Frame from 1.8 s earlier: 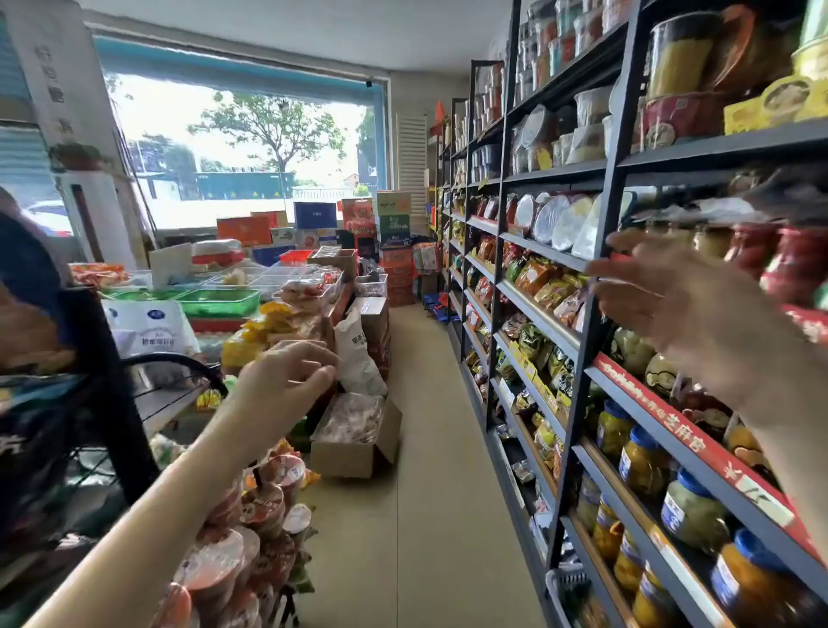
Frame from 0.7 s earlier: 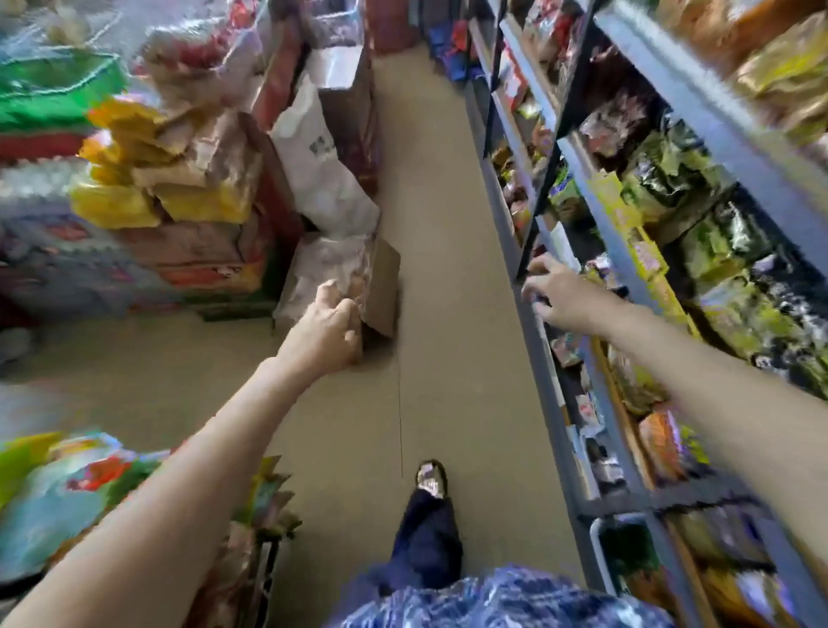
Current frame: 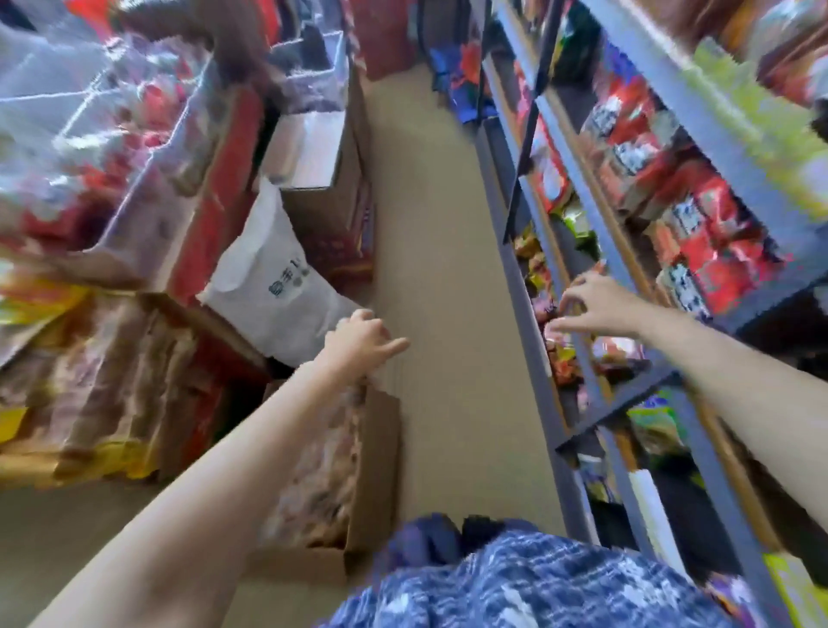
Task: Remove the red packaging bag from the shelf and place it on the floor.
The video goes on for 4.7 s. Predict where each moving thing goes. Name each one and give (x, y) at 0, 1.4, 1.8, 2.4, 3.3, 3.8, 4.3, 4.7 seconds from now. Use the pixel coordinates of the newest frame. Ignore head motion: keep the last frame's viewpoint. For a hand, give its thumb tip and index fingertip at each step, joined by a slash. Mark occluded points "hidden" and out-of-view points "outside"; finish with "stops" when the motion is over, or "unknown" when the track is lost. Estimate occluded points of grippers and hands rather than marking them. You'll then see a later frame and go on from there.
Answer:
red tote bag with gold stripe: hidden hidden hidden hidden (476, 57) (476, 57) (476, 57) (462, 66)
left hand: (406, 339)/(387, 342) outside/(381, 6) outside outside (426, 13)/(428, 17) (442, 49)/(446, 50) (442, 47)/(447, 47) (440, 45)/(448, 41)
right hand: (544, 320)/(561, 314) outside outside outside (439, 20)/(437, 22) (449, 63)/(463, 60) (454, 65)/(466, 59) (439, 63)/(444, 64)

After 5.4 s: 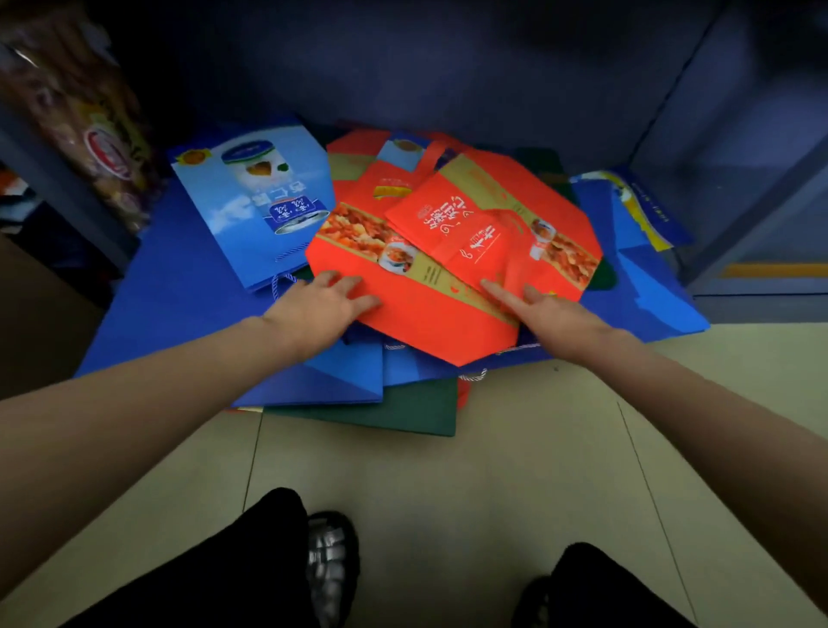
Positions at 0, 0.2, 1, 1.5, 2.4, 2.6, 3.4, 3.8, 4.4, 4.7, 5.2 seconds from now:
red tote bag with gold stripe: (530, 227) (536, 208) (551, 83) (438, 320) (443, 385) (473, 373) outside (795, 454) (698, 464) (699, 466) (686, 425)
red tote bag with gold stripe: (414, 272) (403, 252) (416, 304) (360, 451) (288, 399) (317, 375) (677, 399) (631, 429) (592, 402) (590, 403) (657, 516)
left hand: (339, 313)/(378, 285) (290, 270)/(323, 254) (308, 315)/(303, 246) (306, 286)/(310, 288) (373, 273)/(377, 272) (390, 255)/(395, 251) outside (713, 314)/(736, 264) (624, 517)/(634, 453) (613, 526)/(628, 463) (622, 493)/(623, 435)
right hand: (542, 321)/(482, 273) (639, 248)/(608, 169) (799, 18)/outside (567, 375)/(607, 336) (534, 318)/(531, 322) (566, 293)/(548, 285) outside outside (677, 539)/(705, 473) (694, 553)/(722, 484) (765, 522)/(790, 467)

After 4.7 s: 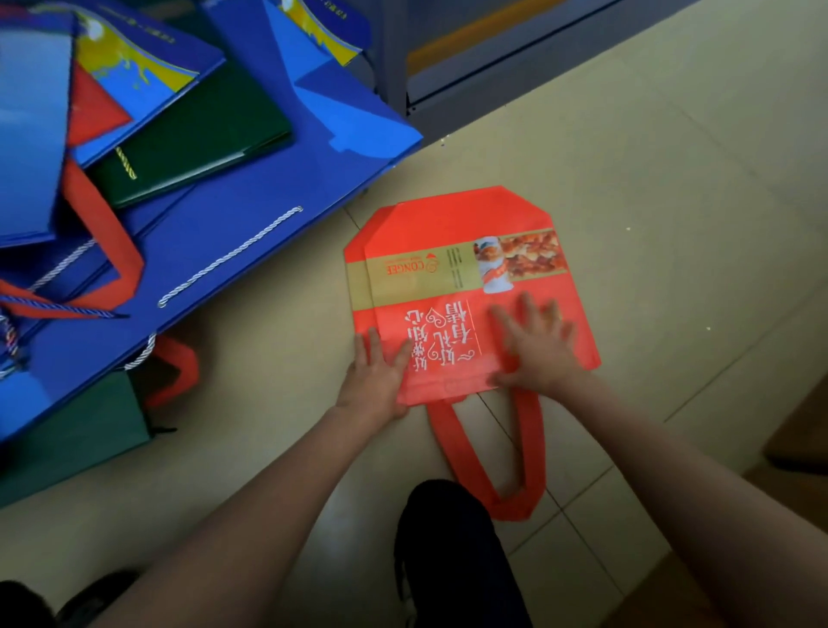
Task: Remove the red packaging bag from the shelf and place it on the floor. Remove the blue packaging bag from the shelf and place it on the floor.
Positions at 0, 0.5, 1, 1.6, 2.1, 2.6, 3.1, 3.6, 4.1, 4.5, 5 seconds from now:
red tote bag with gold stripe: (476, 291) (453, 256) (458, 268) (474, 244) (474, 244) (474, 244) (474, 244) (474, 244) (474, 244) (474, 244) hidden
red tote bag with gold stripe: (360, 285) (458, 359) (426, 373) (411, 353) (411, 353) (411, 353) (411, 353) (411, 353) (411, 353) hidden hidden
red tote bag with gold stripe: (94, 107) (94, 107) (94, 107) (94, 107) (94, 107) (90, 187) (203, 184) (438, 219) (458, 210) (484, 204) (444, 256)
light blue almond drink bag: (28, 129) (28, 129) (28, 129) (28, 129) (58, 190) (305, 205) (478, 212) (694, 264) (657, 268) stops
left hand: (411, 400)/(408, 330) (407, 365)/(392, 304) (380, 365)/(390, 327) (117, 265)/(142, 211) (28, 316)/(28, 255) (118, 355)/(70, 247) (201, 298)/(254, 274) (431, 313)/(448, 329) (379, 334)/(405, 308) (433, 368)/(447, 318) (396, 368)/(394, 301)
right hand: (489, 378)/(496, 299) (534, 315)/(541, 250) (481, 382)/(459, 321) (302, 251)/(313, 187) (90, 231)/(101, 186) (393, 256)/(405, 204) (597, 263)/(599, 213) (731, 290)/(756, 255) (513, 309)/(548, 261) (619, 271)/(618, 232) (560, 286)/(567, 258)

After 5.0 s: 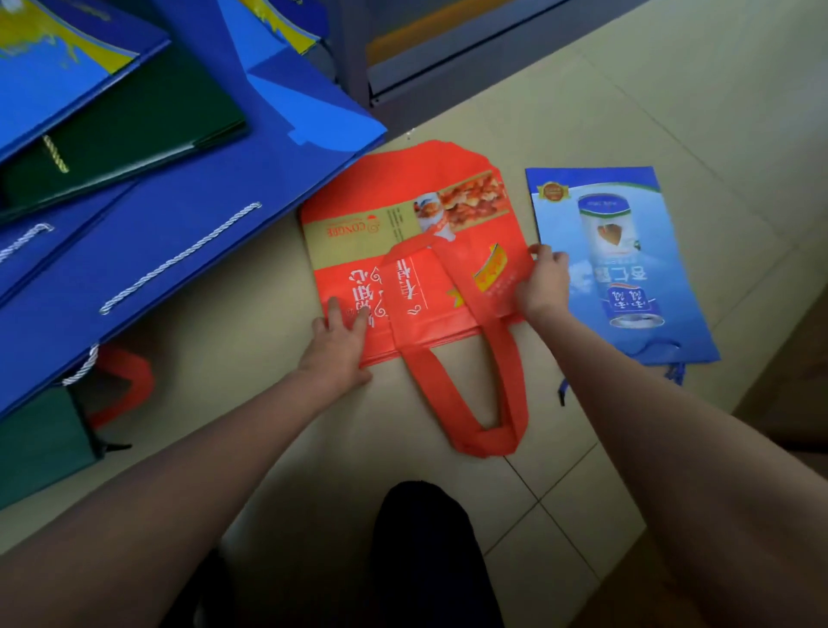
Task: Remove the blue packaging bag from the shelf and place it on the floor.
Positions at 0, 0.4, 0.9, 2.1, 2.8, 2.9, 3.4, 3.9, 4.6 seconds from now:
red tote bag with gold stripe: (414, 253) (446, 240) (461, 236) (461, 236) (461, 236) (461, 236) (461, 236) (431, 251) (435, 248)
light blue almond drink bag: outside outside outside outside (357, 233) (396, 240) (494, 256) (609, 245) (609, 245)
blue and yellow pear juice bag: (65, 65) (65, 65) (65, 65) (69, 161) (519, 280) (592, 284) outside (717, 229) (645, 215)
left hand: (368, 369)/(364, 299) (354, 322)/(379, 279) outside outside (336, 370)/(374, 325) (395, 352)/(421, 324) (591, 323)/(592, 318) (518, 325)/(503, 290) (427, 323)/(424, 280)
right hand: (529, 279)/(535, 251) (506, 312)/(523, 265) (253, 210)/(260, 127) (180, 171)/(196, 132) (623, 289)/(603, 239) (694, 304)/(680, 255) outside outside (747, 269)/(748, 233)

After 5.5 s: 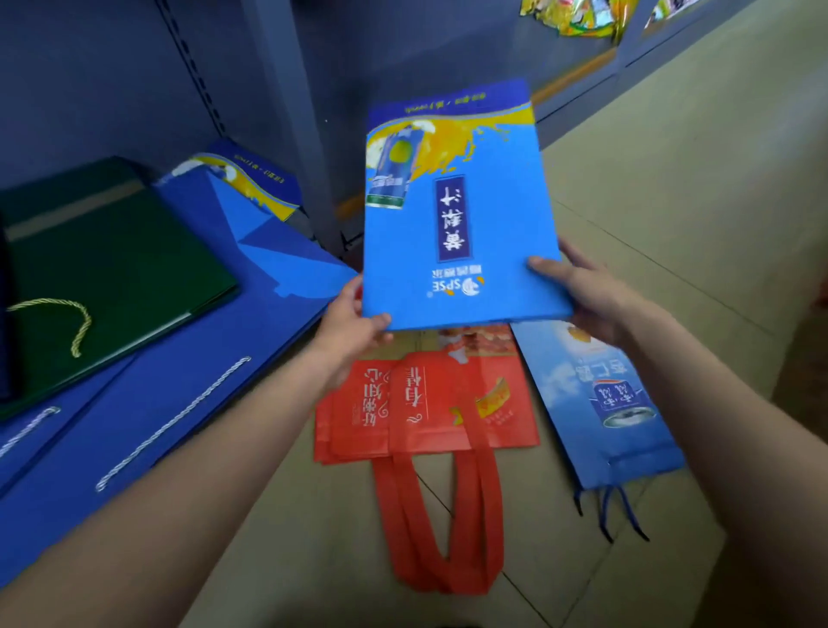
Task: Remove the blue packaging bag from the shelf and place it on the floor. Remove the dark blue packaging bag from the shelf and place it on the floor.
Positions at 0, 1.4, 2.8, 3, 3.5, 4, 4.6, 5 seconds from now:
blue and yellow pear juice bag: (455, 210) (405, 211) stops
dark navy bag with red trim: hidden outside (428, 345) (440, 363) outside outside outside outside
left hand: (387, 316)/(376, 276) outside (111, 594)/(111, 507) outside/(56, 541) unknown
right hand: (526, 266)/(526, 235) (114, 353)/(141, 316) (651, 422)/(606, 371) (671, 383)/(656, 394) unknown

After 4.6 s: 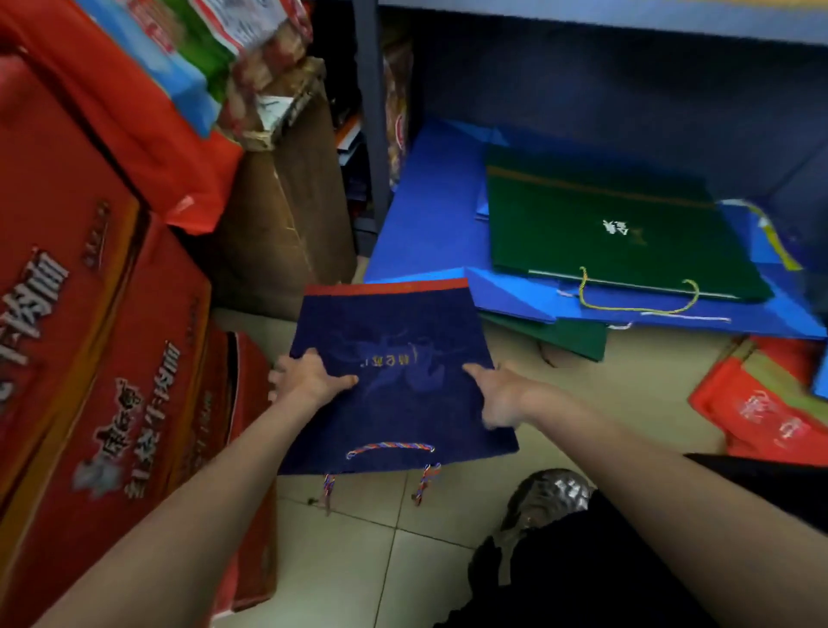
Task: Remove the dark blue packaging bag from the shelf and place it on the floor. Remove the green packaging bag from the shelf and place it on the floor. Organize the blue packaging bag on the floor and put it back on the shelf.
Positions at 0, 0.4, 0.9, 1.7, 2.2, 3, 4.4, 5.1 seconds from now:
dark navy bag with red trim: (391, 375) (368, 439) (377, 420) (377, 420) (377, 420) hidden hidden hidden
green bag with gold stripe: (611, 230) (611, 230) (611, 230) (641, 220) (665, 249) outside outside outside
left hand: (358, 374)/(313, 354) (337, 415)/(297, 403) (393, 366)/(381, 335) (536, 257)/(513, 228) (517, 266)/(508, 242) outside outside (755, 326)/(768, 303)
right hand: (483, 411)/(467, 357) (442, 502)/(433, 433) (522, 393)/(518, 353) (655, 285)/(669, 289) (697, 283)/(729, 277) outside outside outside

